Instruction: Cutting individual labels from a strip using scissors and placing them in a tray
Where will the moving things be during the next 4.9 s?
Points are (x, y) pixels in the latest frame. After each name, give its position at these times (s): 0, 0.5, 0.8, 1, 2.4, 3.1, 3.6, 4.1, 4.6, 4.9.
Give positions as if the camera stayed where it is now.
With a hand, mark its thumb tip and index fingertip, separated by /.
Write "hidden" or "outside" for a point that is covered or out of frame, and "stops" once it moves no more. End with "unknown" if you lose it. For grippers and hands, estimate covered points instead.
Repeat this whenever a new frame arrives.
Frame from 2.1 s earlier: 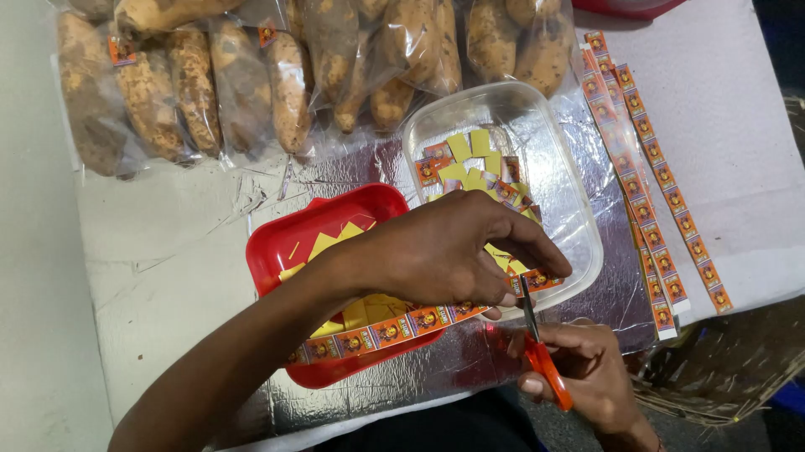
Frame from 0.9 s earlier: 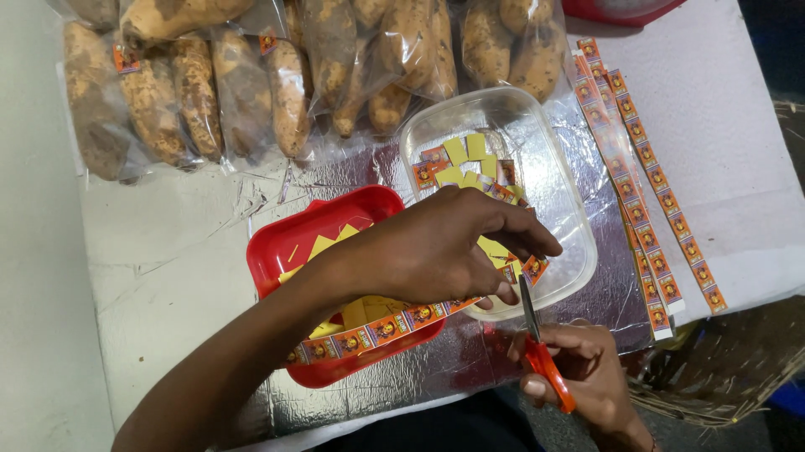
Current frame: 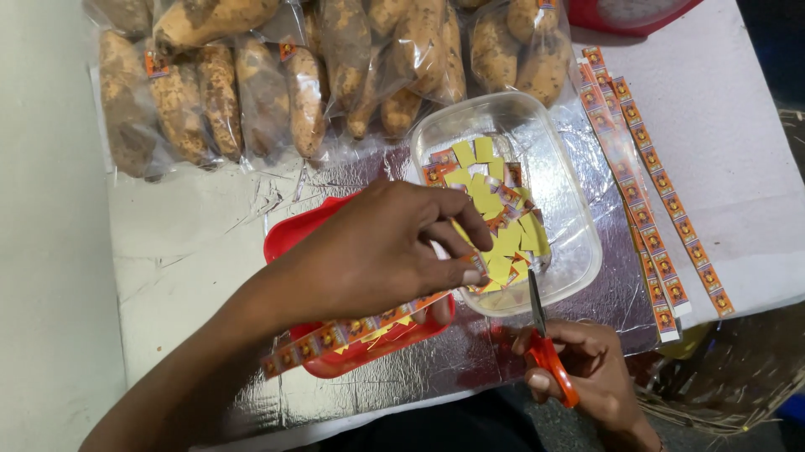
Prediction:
orange-handled scissors: (543, 343) (502, 371) (457, 371) (449, 371) stops
orange label strip: (375, 323) (311, 365) (294, 366) (294, 366) (301, 366) (305, 370) stops
left hand: (476, 279)/(486, 254) (402, 313)/(409, 290) (383, 310)/(400, 277) (382, 309)/(405, 273) (379, 316)/(410, 272) (386, 323)/(415, 271) stops
right hand: (528, 378)/(519, 355) (491, 412)/(479, 376) (448, 415)/(442, 393) (442, 413)/(439, 395) (438, 406)/(435, 381) (436, 408)/(433, 377) (430, 407)/(432, 387) stops

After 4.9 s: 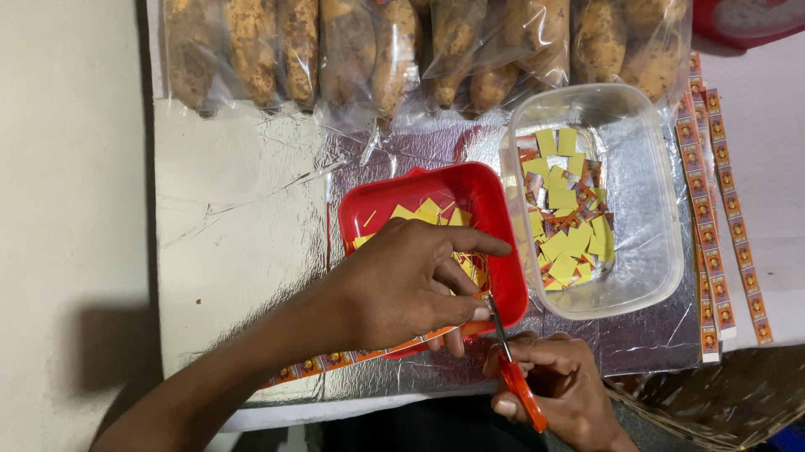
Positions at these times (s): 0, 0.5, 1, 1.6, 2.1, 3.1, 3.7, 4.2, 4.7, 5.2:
orange-handled scissors: (511, 365) (511, 365) (507, 361) (558, 372) (608, 369) (621, 349) stops
orange label strip: (380, 352) (380, 355) (381, 350) (401, 335) (468, 330) (529, 302) stops
left hand: (486, 317)/(511, 262) (486, 318)/(513, 266) (489, 322)/(512, 261) (501, 287)/(501, 281) (559, 307)/(590, 269) (633, 289)/(689, 271) (636, 293)/(690, 276) (635, 294)/(694, 278) (632, 291)/(689, 275) (628, 294)/(688, 276)
right hand: (490, 400)/(487, 376) (491, 401)/(489, 376) (487, 396)/(485, 372) (542, 413)/(531, 385) (594, 406)/(578, 379) (614, 390)/(589, 360) (603, 384)/(586, 359) (610, 386)/(587, 360) (602, 383)/(587, 359) (602, 384)/(587, 363)

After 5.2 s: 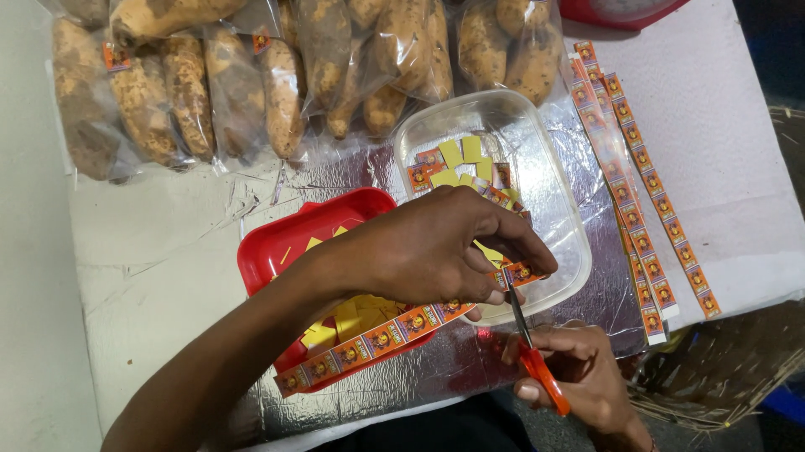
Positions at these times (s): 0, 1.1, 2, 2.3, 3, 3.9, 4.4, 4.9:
orange-handled scissors: (531, 350) (529, 349) (528, 348) (529, 349) (530, 349) (534, 348) (475, 385) (426, 381)
orange label strip: (406, 325) (410, 330) (411, 333) (412, 333) (409, 331) (359, 337) (284, 390) (263, 396)
left hand: (500, 299)/(549, 273) (506, 300)/(554, 277) (509, 306)/(555, 280) (507, 306)/(556, 282) (509, 309)/(555, 275) (482, 293)/(474, 266) (383, 335)/(387, 284) (353, 330)/(376, 262)
right hand: (514, 387)/(506, 366) (513, 385)/(503, 361) (509, 383)/(502, 360) (514, 386)/(505, 361) (513, 387)/(505, 366) (522, 390)/(509, 363) (464, 427)/(452, 390) (409, 428)/(424, 413)

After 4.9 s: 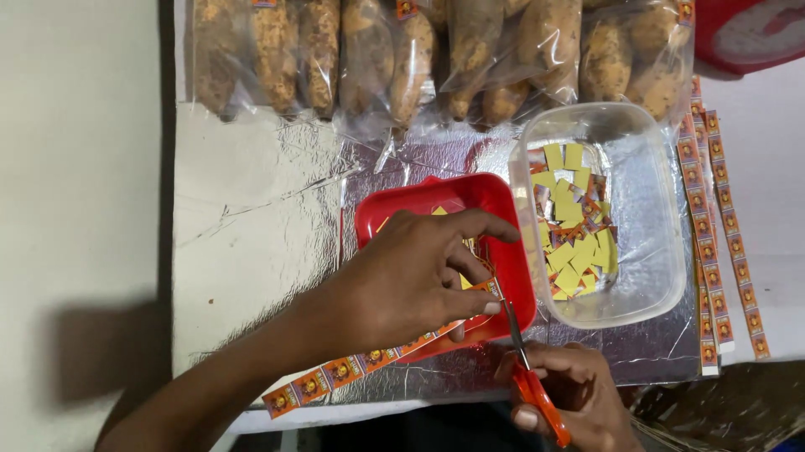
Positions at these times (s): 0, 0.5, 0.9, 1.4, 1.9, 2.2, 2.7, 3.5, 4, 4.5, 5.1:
left hand: (491, 306)/(516, 244) (493, 316)/(517, 247) (492, 318)/(517, 246) (502, 321)/(502, 315) (503, 312)/(491, 323) (506, 313)/(493, 325) (500, 317)/(482, 338) (501, 323)/(488, 337) (503, 324)/(486, 341) stops
right hand: (510, 413)/(517, 401) (507, 408)/(504, 378) (501, 406)/(503, 380) (508, 405)/(514, 393) (505, 405)/(507, 387) (506, 407)/(502, 381) (508, 407)/(501, 384) (509, 407)/(501, 383) (503, 402)/(508, 391) (506, 403)/(499, 381) (505, 405)/(498, 380)

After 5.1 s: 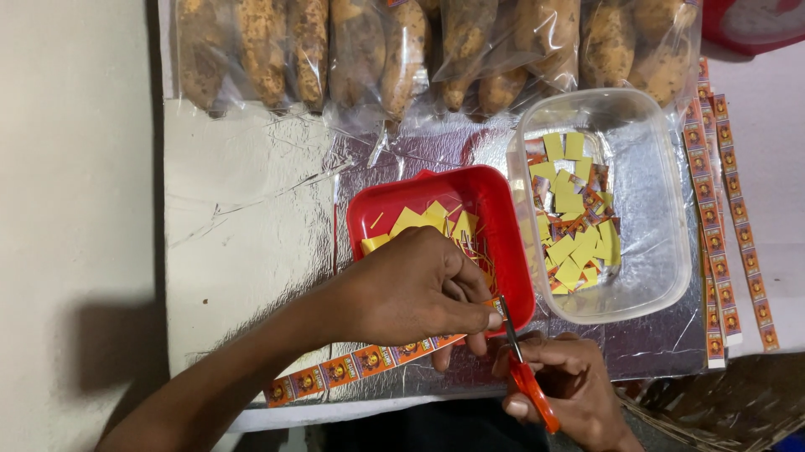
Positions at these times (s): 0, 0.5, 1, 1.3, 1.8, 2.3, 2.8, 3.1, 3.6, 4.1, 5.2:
orange-handled scissors: (519, 363) (527, 361) (578, 375) (603, 365) (634, 364) (642, 359) (627, 360) stops
orange label strip: (385, 357) (387, 345) (404, 327) (434, 310) (558, 320) (558, 308) (543, 316) (544, 316) (546, 313) (548, 315) (542, 319)
left hand: (501, 325)/(480, 342) (495, 308)/(485, 322) (517, 275)/(498, 268) (516, 259)/(521, 247) (679, 305)/(721, 283) (655, 295)/(708, 287) (644, 299)/(698, 295) (648, 306)/(698, 295) (645, 302)/(696, 289) (641, 304)/(700, 292) (630, 304)/(693, 301)
right hand: (503, 402)/(496, 376) (508, 400)/(501, 378) (559, 415)/(554, 391) (582, 400)/(571, 374) (617, 399)/(600, 371) (632, 400)/(607, 361) (615, 394)/(594, 364) (610, 392)/(592, 364) (601, 388)/(589, 360) (608, 389)/(593, 366) (608, 390)/(592, 361)

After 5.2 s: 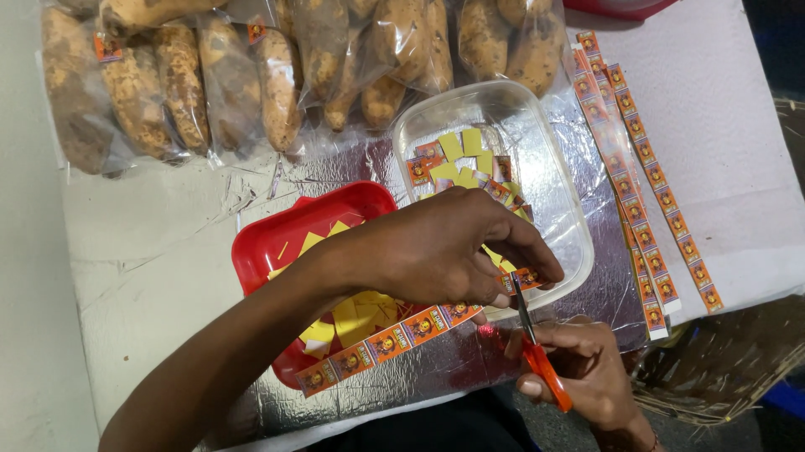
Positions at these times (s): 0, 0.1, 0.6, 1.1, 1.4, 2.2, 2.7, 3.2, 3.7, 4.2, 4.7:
orange-handled scissors: (533, 347) (532, 346) (533, 346) (533, 345) (532, 345) (547, 344) (544, 340) (519, 365) (437, 375) (433, 369) (436, 367)
orange label strip: (419, 326) (419, 327) (421, 329) (421, 329) (421, 329) (411, 326) (377, 315) (378, 296) (362, 303) stops
left hand: (499, 297)/(556, 284) (504, 298)/(554, 281) (502, 302)/(557, 286) (506, 302)/(558, 287) (501, 301)/(557, 289) (496, 278)/(555, 240) (499, 272)/(510, 228) (391, 314)/(391, 292) (367, 321)/(382, 280) stops
right hand: (516, 382)/(506, 354) (513, 380)/(504, 353) (515, 381)/(508, 357) (516, 382)/(508, 357) (515, 381)/(508, 357) (533, 386)/(523, 366) (529, 381)/(519, 358) (492, 401)/(491, 367) (419, 419)/(415, 391) (419, 410)/(413, 384) (420, 408)/(414, 373)

